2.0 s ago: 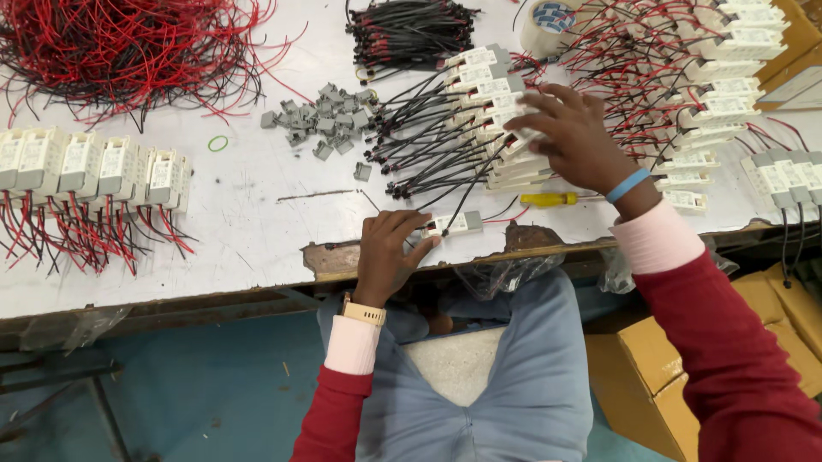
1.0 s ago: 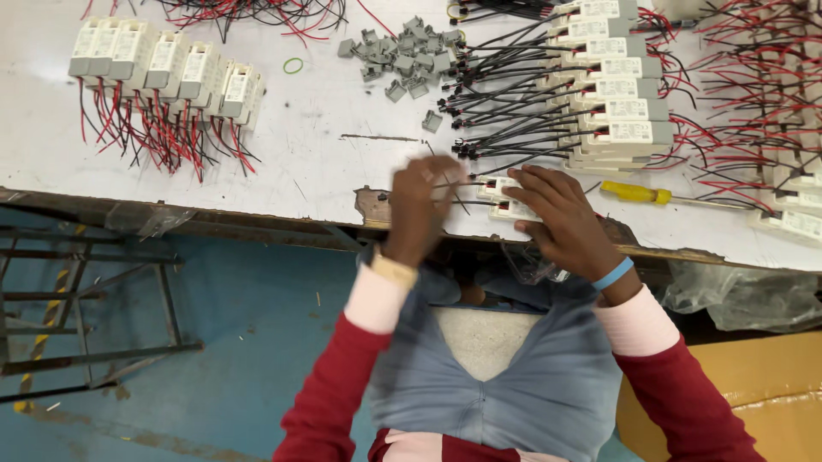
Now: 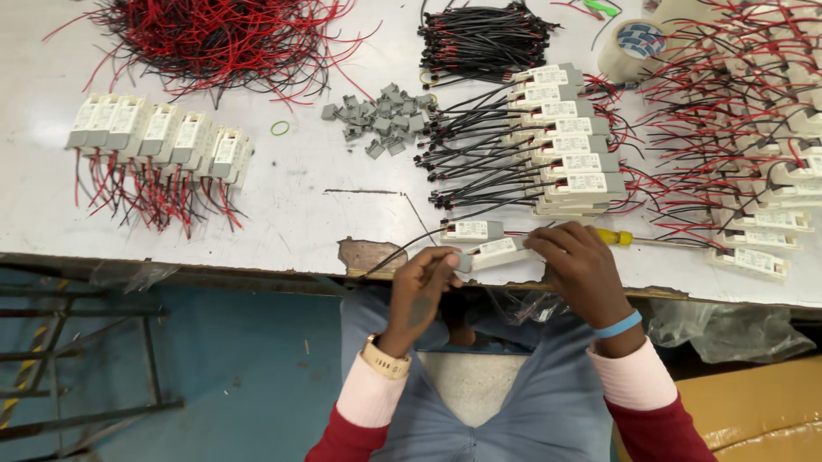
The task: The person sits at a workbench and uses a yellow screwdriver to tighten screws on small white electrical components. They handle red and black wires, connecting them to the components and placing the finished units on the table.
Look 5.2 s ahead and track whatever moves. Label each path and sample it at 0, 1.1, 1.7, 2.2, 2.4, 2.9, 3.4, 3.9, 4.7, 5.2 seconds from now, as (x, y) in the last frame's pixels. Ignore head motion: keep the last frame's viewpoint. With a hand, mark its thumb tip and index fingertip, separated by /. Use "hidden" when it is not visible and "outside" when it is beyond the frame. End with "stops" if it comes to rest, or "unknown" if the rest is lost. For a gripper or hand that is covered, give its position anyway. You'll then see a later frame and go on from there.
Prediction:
white LED driver with black cable: (498, 252) (470, 278) (474, 269) (477, 262) (487, 264) (488, 265) (489, 325) (496, 345) (512, 360) (509, 363)
small grey plastic end cap: (462, 262) hidden hidden hidden hidden (486, 261) (495, 324) (506, 343) (529, 360) (523, 368)
left hand: (455, 258)/(461, 254) (455, 264)/(462, 254) (432, 254)/(438, 240) (456, 257)/(460, 240) (477, 264)/(480, 239) (477, 276)/(474, 248) (514, 353)/(494, 297) (480, 363)/(502, 311) (521, 380)/(513, 326) (555, 370)/(520, 317)
right hand: (550, 256)/(530, 239) (481, 280)/(467, 259) (473, 284)/(478, 254) (480, 276)/(479, 253) (498, 280)/(486, 250) (493, 275)/(496, 259) (494, 343)/(513, 325) (499, 362)/(520, 351) (519, 368)/(519, 320) (512, 369)/(513, 350)

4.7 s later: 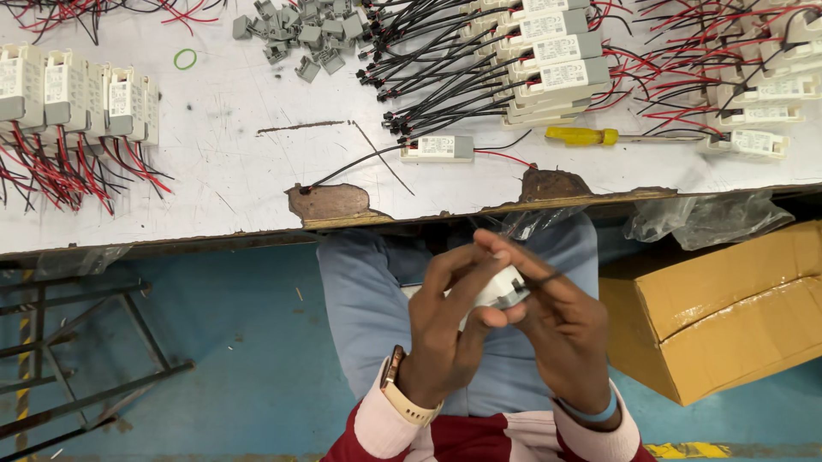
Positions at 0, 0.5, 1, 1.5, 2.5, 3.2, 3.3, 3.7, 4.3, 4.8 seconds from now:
white LED driver with black cable: (496, 293) (495, 294) (497, 310) (503, 303) (664, 299) outside outside outside outside hidden
small grey plastic end cap: (511, 296) (508, 303) (513, 316) (519, 308) hidden hidden hidden hidden hidden hidden
left hand: (506, 316)/(496, 256) (545, 297)/(504, 243) (555, 347)/(515, 262) (556, 338)/(518, 258) (622, 326)/(639, 277) (469, 147)/(468, 131) (473, 150)/(472, 133) (474, 153)/(473, 140) (463, 151)/(462, 136) (438, 157)/(439, 141)
right hand: (505, 300)/(503, 247) (500, 298)/(499, 278) (510, 324)/(503, 282) (526, 319)/(509, 283) (664, 290)/(689, 250) outside outside outside outside (718, 125)/(723, 121)

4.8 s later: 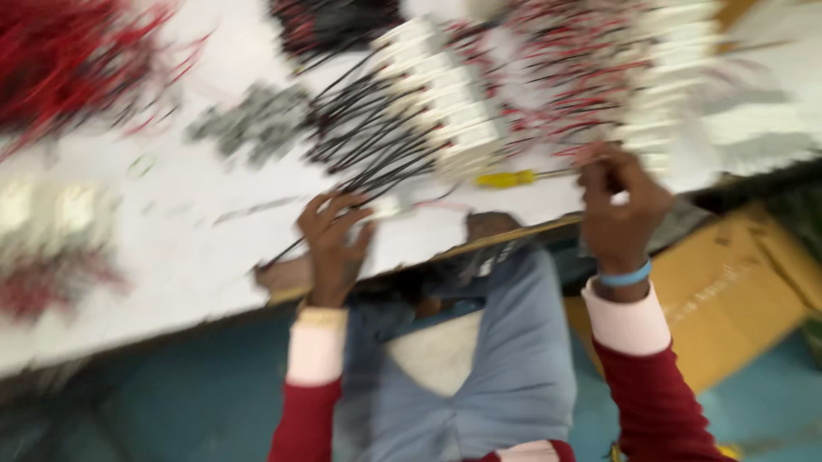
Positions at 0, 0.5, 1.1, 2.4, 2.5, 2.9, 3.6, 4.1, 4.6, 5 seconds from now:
white LED driver with black cable: (383, 207) (395, 238) (406, 234) (412, 245) (412, 245) (420, 280) (451, 316) (459, 328) (451, 355) (454, 338)
small grey plastic end cap: (254, 162) (254, 162) hidden (409, 240) (410, 240) (424, 261) (471, 315) (481, 325) (469, 355) (475, 338)
left hand: (373, 227)/(369, 214) (300, 233)/(303, 219) (301, 224)/(302, 217) (370, 263)/(364, 255) (369, 264)/(363, 256) (386, 320)/(369, 299) (461, 389)/(404, 281) (486, 349)/(445, 306) (486, 376)/(452, 327) (480, 358)/(438, 305)
right hand: (583, 167)/(585, 163) (407, 253)/(393, 245) (412, 263)/(411, 246) (380, 270)/(369, 256) (386, 274)/(371, 258) (387, 311)/(389, 289) (437, 341)/(426, 314) (454, 347)/(451, 341) (449, 358)/(437, 341) (447, 347)/(436, 330)

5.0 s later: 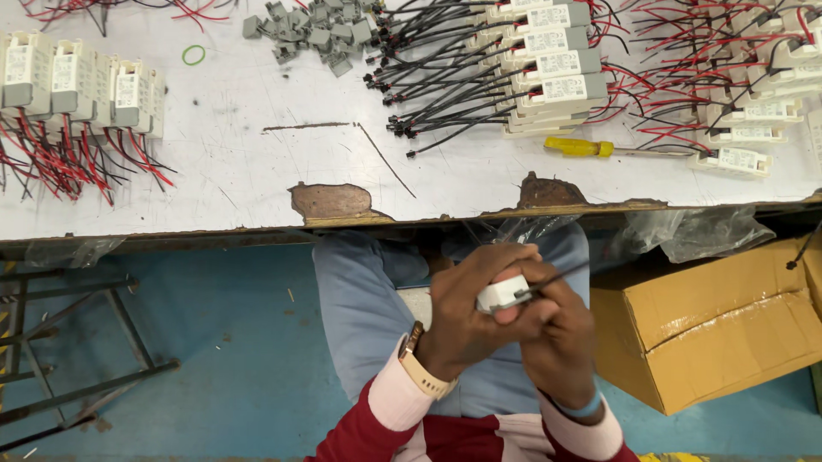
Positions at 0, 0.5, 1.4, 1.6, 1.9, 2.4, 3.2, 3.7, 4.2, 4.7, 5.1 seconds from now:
white LED driver with black cable: (503, 294) (618, 278) outside outside outside outside hidden hidden hidden hidden hidden
white LED driver with black cable: (564, 89) (564, 89) (564, 89) (564, 89) (564, 89) (564, 89) (564, 89) (563, 104) (483, 160) (494, 161) (491, 153)
small grey plastic end cap: (340, 65) (340, 65) (340, 65) (340, 65) (340, 65) (340, 65) (340, 65) (340, 65) (340, 65) (371, 76) (375, 91)
left hand: (560, 311)/(527, 247) (526, 283)/(510, 226) (425, 133)/(418, 138) (426, 133)/(418, 140) (426, 132)/(413, 139) (429, 133)/(421, 137) (410, 142)/(403, 142) (391, 142)/(386, 141) (339, 56)/(331, 39) (372, 80)/(363, 65) (377, 92)/(368, 81)
right hand: (514, 295)/(504, 277) (658, 276)/(648, 256) outside outside outside outside (632, 100)/(642, 61) (553, 131)/(545, 117) (471, 185)/(466, 163) (477, 201)/(476, 183) (473, 167)/(475, 140)

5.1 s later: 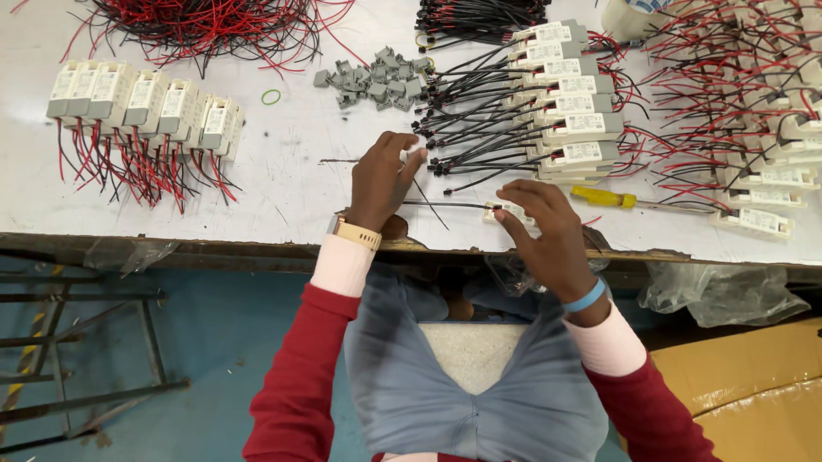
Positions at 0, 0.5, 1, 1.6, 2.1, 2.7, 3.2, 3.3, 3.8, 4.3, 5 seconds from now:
white LED driver with black cable: (514, 213) (512, 222) (524, 217) (513, 231) (518, 263) (508, 273) (508, 307) (512, 316) (525, 302) (536, 314) (525, 323)
small grey plastic end cap: (414, 154) (488, 215) (505, 207) (493, 228) (509, 254) (512, 283) (512, 318) (516, 324) (538, 306) (547, 322) (535, 331)
left hand: (421, 155)/(414, 146) (468, 214)/(474, 215) (484, 207)/(481, 207) (478, 223)/(479, 215) (504, 259)/(502, 239) (518, 277)/(512, 230) (573, 311)/(549, 263) (573, 312)/(550, 269) (588, 331)/(542, 231) (584, 311)/(559, 265) (590, 346)/(568, 263)
right hand: (499, 220)/(502, 198) (488, 236)/(494, 201) (498, 226)/(503, 196) (486, 231)/(494, 210) (507, 254)/(523, 238) (521, 284)/(526, 243) (534, 296)/(526, 285) (539, 301)/(526, 296) (551, 298)/(531, 260) (555, 300)/(538, 285) (551, 314)/(540, 290)

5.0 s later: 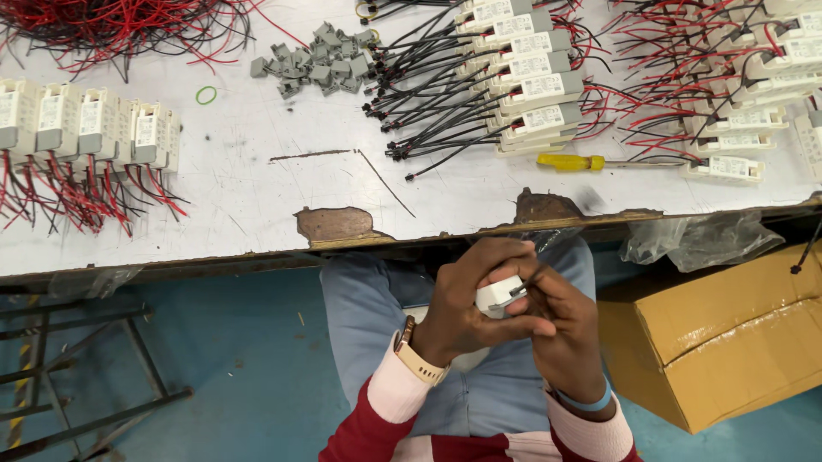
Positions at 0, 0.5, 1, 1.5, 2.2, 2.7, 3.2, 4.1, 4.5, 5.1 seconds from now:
white LED driver with black cable: (500, 295) (513, 303) (498, 315) (507, 292) outside outside outside hidden hidden hidden
white LED driver with black cable: (543, 119) (543, 119) (543, 119) (543, 119) (543, 119) (543, 119) (543, 119) (543, 119) (546, 125) (487, 174)
small grey plastic end cap: (511, 302) (525, 309) (509, 325) (512, 300) outside hidden hidden hidden hidden hidden
left hand: (551, 329)/(522, 244) (554, 324)/(523, 250) (545, 351)/(520, 257) (536, 317)/(519, 257) (453, 147)/(446, 131) (453, 154)/(444, 134) (455, 161)/(449, 139) (446, 161)/(441, 148) (427, 167)/(421, 154) (366, 120)/(364, 111)
right hand: (512, 298)/(500, 273) (505, 307)/(508, 289) (508, 324)/(498, 290) (520, 301)/(502, 267) outside outside outside outside (543, 150)/(550, 121) (483, 190)/(492, 179)

